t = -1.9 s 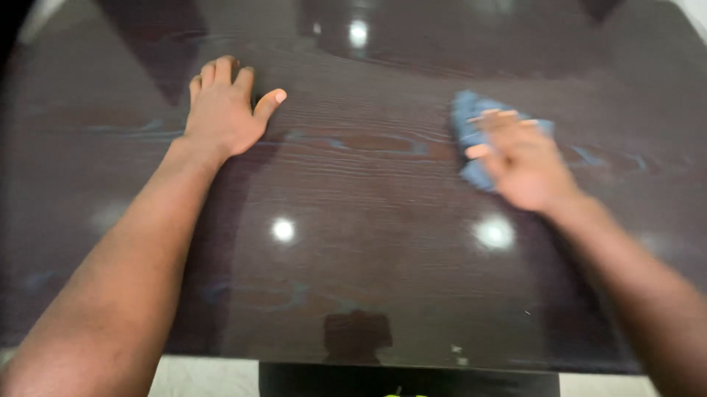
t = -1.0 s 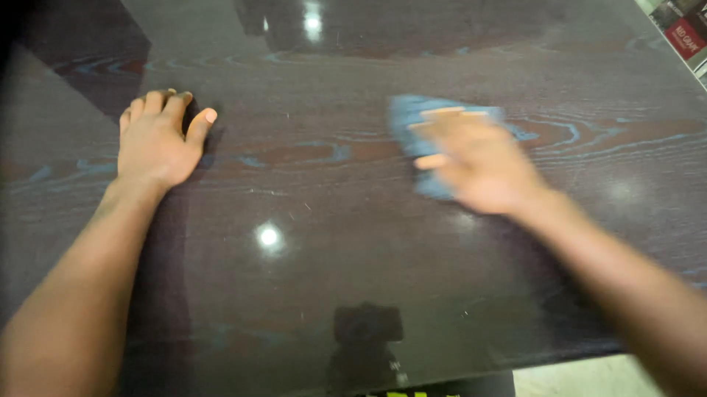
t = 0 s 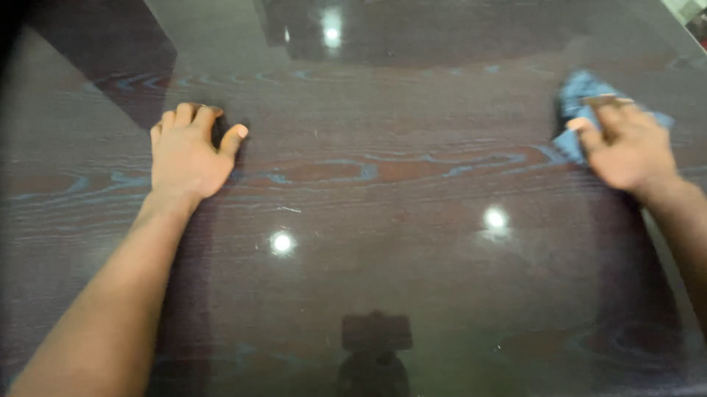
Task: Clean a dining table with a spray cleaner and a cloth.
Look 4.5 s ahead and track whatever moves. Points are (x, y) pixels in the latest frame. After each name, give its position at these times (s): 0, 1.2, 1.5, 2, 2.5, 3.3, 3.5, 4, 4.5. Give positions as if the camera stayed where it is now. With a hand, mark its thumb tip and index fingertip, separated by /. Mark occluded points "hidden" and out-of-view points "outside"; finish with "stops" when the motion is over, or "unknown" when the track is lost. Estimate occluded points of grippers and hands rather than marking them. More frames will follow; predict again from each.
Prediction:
blue cleaning cloth: (605, 121) (375, 99) (449, 96) (354, 119) (410, 84) (364, 155) (362, 161) (146, 139) (195, 130)
left hand: (242, 130)/(219, 110) (246, 129)/(222, 105) (243, 129)/(219, 104) (245, 131)/(222, 108) (243, 128)/(220, 106) (308, 137)/(300, 124) (393, 178)/(384, 135) (200, 129)/(150, 111) (245, 118)/(207, 92)
right hand: (560, 128)/(568, 111) (360, 109)/(370, 87) (436, 107)/(432, 87) (337, 125)/(343, 98) (382, 103)/(393, 85) (353, 152)/(347, 138) (411, 96)/(402, 101) (387, 87)/(406, 73) (381, 91)/(395, 82)

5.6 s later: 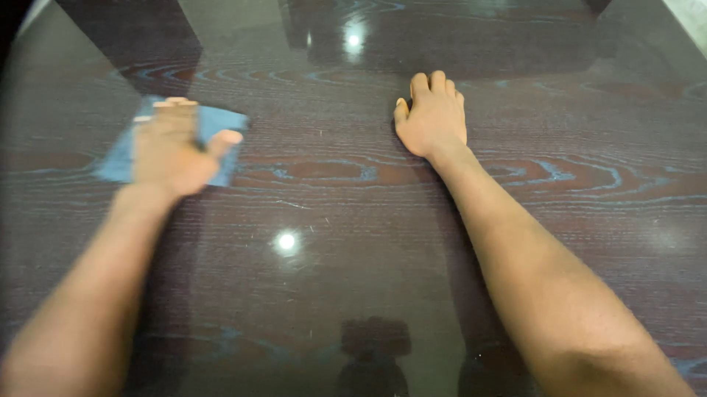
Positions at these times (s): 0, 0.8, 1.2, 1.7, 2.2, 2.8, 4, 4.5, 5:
blue cleaning cloth: (177, 141) (254, 156) (79, 159) (184, 209) (168, 169) (101, 127) (211, 68) (240, 129) (427, 49)
left hand: (235, 138)/(185, 99) (295, 154)/(247, 107) (132, 141)/(79, 113) (232, 212)/(200, 160) (219, 164)/(175, 123) (154, 110)/(93, 81) (252, 58)/(210, 31) (161, 119)/(170, 103) outside
right hand: (400, 103)/(414, 94) (403, 101)/(417, 92) (399, 100)/(414, 90) (400, 97)/(413, 88) (398, 98)/(413, 87) (398, 102)/(413, 91) (265, 71)/(275, 39) (220, 143)/(202, 121) (382, 44)/(397, 24)

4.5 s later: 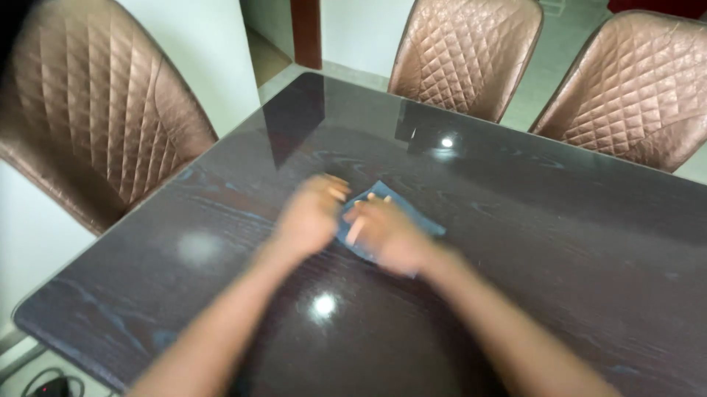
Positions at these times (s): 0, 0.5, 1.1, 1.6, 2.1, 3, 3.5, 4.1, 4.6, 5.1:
blue cleaning cloth: (387, 225) (555, 204) (361, 174) (404, 135) (348, 162) (413, 125) (237, 168) (300, 181) (264, 168) (168, 216)
left hand: (335, 201)/(344, 191) (172, 187)/(142, 177) (173, 191)/(151, 189) (182, 190)/(161, 197) (177, 195)/(157, 203) (175, 199)/(157, 218) (172, 200)/(153, 220) (125, 233)/(99, 218) (45, 292)/(53, 300) (23, 292)/(23, 296)
right hand: (368, 231)/(360, 210) (514, 188)/(530, 174) (347, 183)/(352, 164) (373, 133)/(392, 125) (338, 164)/(332, 149) (381, 119)/(385, 114) (230, 187)/(219, 170) (278, 200)/(282, 178) (246, 184)/(240, 165) (157, 248)/(137, 229)

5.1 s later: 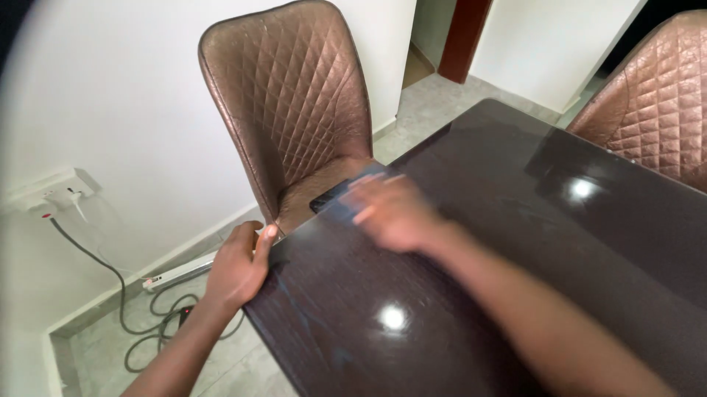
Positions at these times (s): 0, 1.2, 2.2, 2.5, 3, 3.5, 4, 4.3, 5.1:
blue cleaning cloth: (378, 196) (317, 354) (548, 379) outside outside outside outside outside hidden
left hand: (270, 229)/(259, 229) (302, 247)/(277, 232) (618, 342)/(574, 285) (668, 385)/(635, 322) (633, 361)/(624, 316) (658, 344)/(625, 295) outside outside outside
right hand: (362, 223)/(348, 200) outside/(282, 354) (511, 392)/(519, 352) outside outside outside outside outside unknown

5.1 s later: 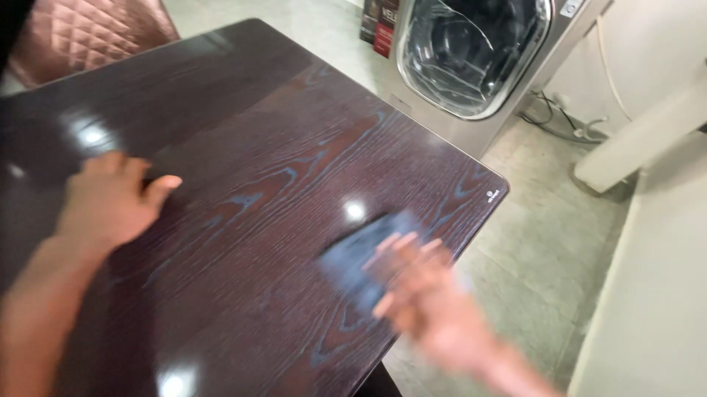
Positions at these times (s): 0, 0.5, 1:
blue cleaning cloth: (381, 265) (445, 146) (208, 128)
left hand: (171, 183)/(139, 168) (93, 198)/(54, 194) (86, 200)/(50, 191)
right hand: (388, 310)/(377, 267) (423, 144)/(432, 126) (183, 153)/(183, 132)

